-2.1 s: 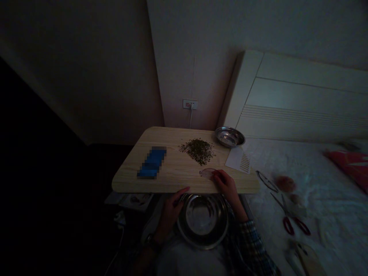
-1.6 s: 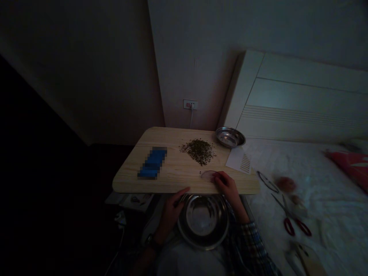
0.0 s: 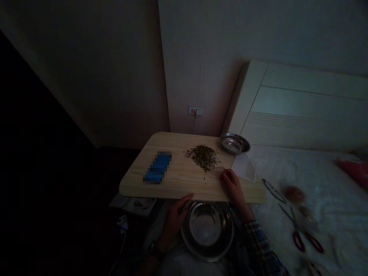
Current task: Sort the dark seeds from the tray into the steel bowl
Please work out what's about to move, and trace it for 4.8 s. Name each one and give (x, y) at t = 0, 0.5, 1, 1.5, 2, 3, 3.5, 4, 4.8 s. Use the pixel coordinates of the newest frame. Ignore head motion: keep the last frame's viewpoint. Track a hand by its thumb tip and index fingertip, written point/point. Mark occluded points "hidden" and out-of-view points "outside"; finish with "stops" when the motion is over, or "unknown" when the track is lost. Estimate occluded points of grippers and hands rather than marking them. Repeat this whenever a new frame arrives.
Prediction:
clear plastic protractor: (218, 172) (213, 178) (211, 180) (211, 179) (210, 180) (213, 190) (213, 177) (216, 174) (211, 175)
right hand: (226, 174)/(224, 176) (219, 179)/(218, 180) (218, 181)/(216, 181) (218, 180)/(216, 180) (217, 181)/(216, 182) (217, 189)/(218, 190) (221, 181)/(219, 181) (223, 180)/(219, 175) (221, 181)/(217, 173)

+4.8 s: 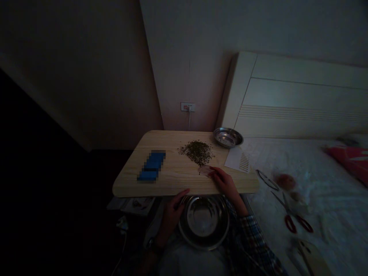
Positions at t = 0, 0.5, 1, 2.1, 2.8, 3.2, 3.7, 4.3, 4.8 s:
clear plastic protractor: (206, 170) (206, 170) (206, 171) (206, 172) (204, 176) (202, 184) (206, 172) (205, 174) (205, 176)
right hand: (215, 175)/(211, 168) (216, 175)/(211, 168) (216, 175)/(212, 166) (216, 175)/(212, 167) (215, 176)/(210, 170) (212, 182)/(206, 176) (216, 175)/(212, 169) stops

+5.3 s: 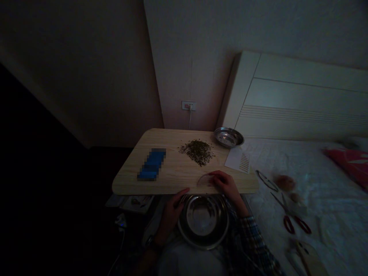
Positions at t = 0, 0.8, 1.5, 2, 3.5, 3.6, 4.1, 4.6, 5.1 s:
clear plastic protractor: (205, 180) (213, 165) (211, 166) (212, 166) (207, 168) stops
right hand: (215, 178)/(210, 175) (221, 172)/(219, 165) (218, 171)/(217, 164) (219, 170)/(216, 163) (216, 171)/(213, 165) stops

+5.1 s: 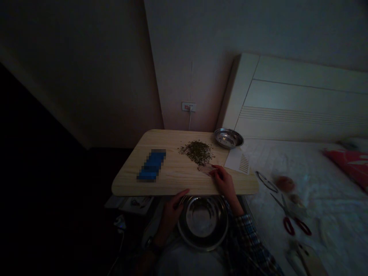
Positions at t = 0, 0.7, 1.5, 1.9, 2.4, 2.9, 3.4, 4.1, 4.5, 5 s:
clear plastic protractor: (206, 169) (205, 170) (205, 173) (203, 173) (201, 176) (201, 178) (202, 185) (205, 177) (206, 173) (212, 166)
right hand: (216, 173)/(213, 166) (216, 174)/(212, 168) (216, 174)/(211, 170) (214, 175)/(210, 171) (212, 176)/(207, 172) (211, 178)/(206, 174) (210, 180)/(205, 178) (214, 176)/(210, 172) (217, 174)/(213, 170) (220, 172)/(218, 165)

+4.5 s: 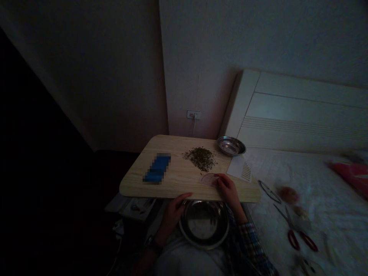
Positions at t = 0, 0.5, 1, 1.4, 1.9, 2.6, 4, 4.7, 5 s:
clear plastic protractor: (209, 179) (215, 172) (214, 173) (213, 173) stops
large steel bowl: (204, 223) (205, 224) (205, 223) (205, 223) (206, 228) (204, 238) hidden (204, 239) (205, 240)

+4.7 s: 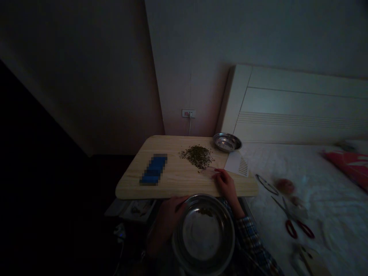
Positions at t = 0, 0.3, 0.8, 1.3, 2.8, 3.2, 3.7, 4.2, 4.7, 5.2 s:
clear plastic protractor: (209, 172) (209, 173) (215, 164) (215, 163) (214, 167) stops
right hand: (219, 176)/(216, 170) (219, 175)/(216, 170) (222, 170)/(220, 164) (222, 168)/(221, 163) (222, 170)/(218, 164) stops

